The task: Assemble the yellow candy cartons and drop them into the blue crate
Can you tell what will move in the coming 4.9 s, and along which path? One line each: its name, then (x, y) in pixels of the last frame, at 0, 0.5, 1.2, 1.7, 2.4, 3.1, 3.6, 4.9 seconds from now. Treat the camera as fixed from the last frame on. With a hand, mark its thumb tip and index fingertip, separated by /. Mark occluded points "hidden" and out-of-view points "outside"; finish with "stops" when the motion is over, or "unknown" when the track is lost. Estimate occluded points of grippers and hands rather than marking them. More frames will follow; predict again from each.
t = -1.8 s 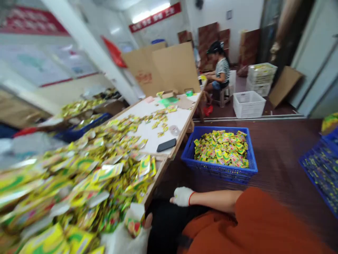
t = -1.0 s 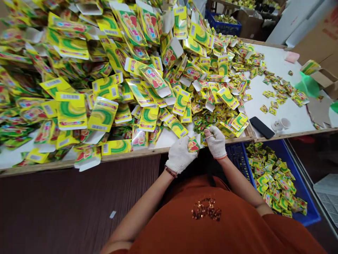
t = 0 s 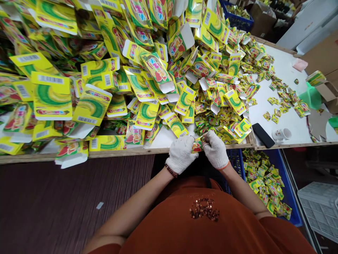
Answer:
yellow candy carton: (197, 146) (194, 145) (195, 151) (191, 173) (194, 178) (195, 181) (229, 156) hidden
left hand: (194, 150)/(192, 140) (191, 148)/(189, 138) (198, 147)/(197, 140) (190, 168)/(186, 162) (194, 170)/(193, 170) (191, 173)/(192, 174) (196, 152)/(196, 150) (196, 137)/(192, 137)
right hand: (204, 140)/(202, 138) (198, 150)/(194, 144) (201, 144)/(200, 142) (195, 166)/(194, 161) (197, 168)/(195, 172) (198, 173)/(194, 175) (231, 154)/(228, 152) (222, 138)/(225, 138)

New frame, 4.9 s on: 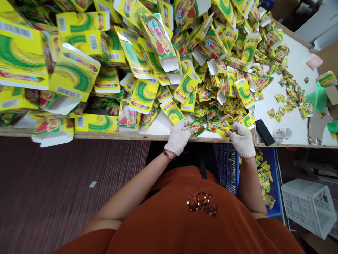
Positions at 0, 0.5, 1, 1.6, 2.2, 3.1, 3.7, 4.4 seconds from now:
yellow candy carton: (173, 113) (173, 113) (173, 113) (189, 116) (194, 132) (195, 139) (195, 139) (194, 151)
bunch of small candy packets: (196, 128) (203, 135) (203, 136) (210, 135) (204, 138) (207, 135) (204, 138) hidden
left hand: (197, 128)/(193, 127) (201, 131)/(200, 129) (206, 138)/(205, 133) (184, 119)/(187, 118) (188, 139)/(195, 125) (191, 143)/(191, 133) (191, 142)/(191, 132) (193, 144)/(193, 134)
right hand: (225, 132)/(227, 132) (206, 135)/(205, 135) (205, 137)/(204, 127) (210, 134)/(210, 130) (204, 134)/(206, 133) (205, 132)/(204, 134) (203, 136)/(201, 137) (198, 145)/(199, 146)

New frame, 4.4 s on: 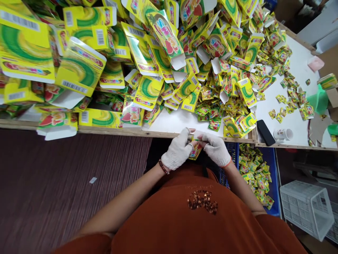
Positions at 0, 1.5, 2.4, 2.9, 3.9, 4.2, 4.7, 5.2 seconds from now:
yellow candy carton: (196, 148) (183, 168) (296, 177) hidden hidden hidden hidden hidden
yellow candy carton: (185, 86) (185, 86) (185, 86) (185, 86) (185, 86) (185, 86) (192, 79) (203, 107)
left hand: (196, 142)/(195, 132) (182, 160)/(183, 162) (203, 132)/(203, 132) (213, 124)/(213, 122) (212, 126)/(206, 126) (211, 126)/(206, 125) (192, 93)/(193, 82) (195, 111)/(190, 102)
right hand: (201, 143)/(201, 144) (188, 161)/(186, 165) (262, 149)/(248, 152) (227, 133)/(225, 127) (215, 121)/(219, 126) (214, 123)/(217, 126) (213, 125)/(213, 124) (213, 125)/(209, 121)

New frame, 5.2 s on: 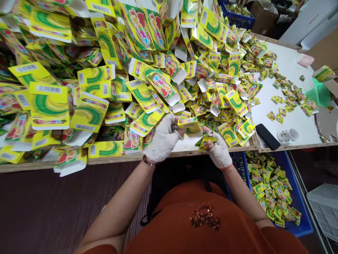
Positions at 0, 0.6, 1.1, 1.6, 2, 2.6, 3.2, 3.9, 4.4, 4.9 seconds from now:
yellow candy carton: (190, 127) (189, 145) (194, 154) (193, 151) (194, 153) (194, 153) (195, 177) (193, 184) (194, 185) (209, 170)
bunch of small candy packets: (205, 142) (216, 147) (207, 152) (205, 148) (204, 148) hidden hidden hidden hidden hidden
left hand: (186, 130)/(182, 123) (187, 154)/(186, 143) (193, 159)/(193, 147) (191, 156)/(190, 144) (192, 158)/(192, 144) (196, 156)/(192, 143) (194, 175)/(191, 165) (191, 172)/(190, 176) (191, 183)/(192, 177) (196, 164)/(198, 157)
right hand: (207, 140)/(204, 135) (216, 143)/(217, 141) (206, 145)/(209, 147) (207, 148)/(206, 145) (206, 150)/(208, 155) (201, 157)/(198, 156) (199, 168)/(199, 164) (196, 173)/(194, 176) (198, 182)/(195, 181) (217, 163)/(214, 161)

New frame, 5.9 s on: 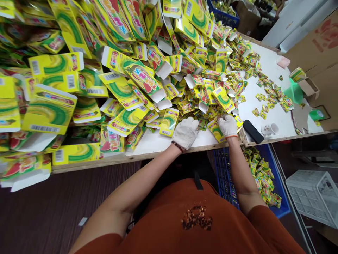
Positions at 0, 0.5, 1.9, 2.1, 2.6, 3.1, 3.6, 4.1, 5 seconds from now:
bunch of small candy packets: hidden (191, 131) (188, 142) (189, 145) (188, 145) (188, 148) (188, 147) (189, 143) (190, 149)
left hand: (196, 127)/(197, 126) (192, 130)/(189, 127) (181, 141)/(178, 139) (185, 144)/(182, 142) (187, 144)/(184, 141) (183, 140)/(182, 146) (184, 140)/(184, 144) (183, 140)/(180, 139) (190, 148)/(186, 145)
right hand: (218, 118)/(219, 122) (223, 124)/(226, 130) (196, 139)/(197, 138) (191, 142)/(194, 144) (189, 140)/(195, 144) (191, 148)/(195, 150) (189, 147)/(191, 140) (190, 144)/(194, 144) (190, 150)/(184, 144)

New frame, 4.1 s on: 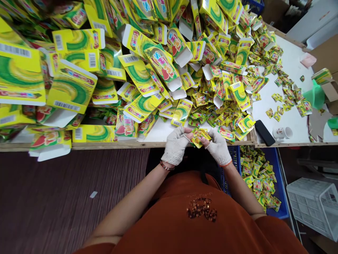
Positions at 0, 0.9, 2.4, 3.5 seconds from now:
yellow candy carton: (226, 133) (226, 133) (193, 134) (194, 135)
bunch of small candy packets: (200, 137) (200, 143) (207, 131) (202, 132)
left hand: (195, 134)/(191, 132) (201, 142)/(196, 139) (188, 141)/(188, 129) (191, 141)/(190, 125)
right hand: (201, 138)/(205, 139) (200, 144)/(195, 137) (206, 129)/(207, 125) (201, 136)/(198, 132)

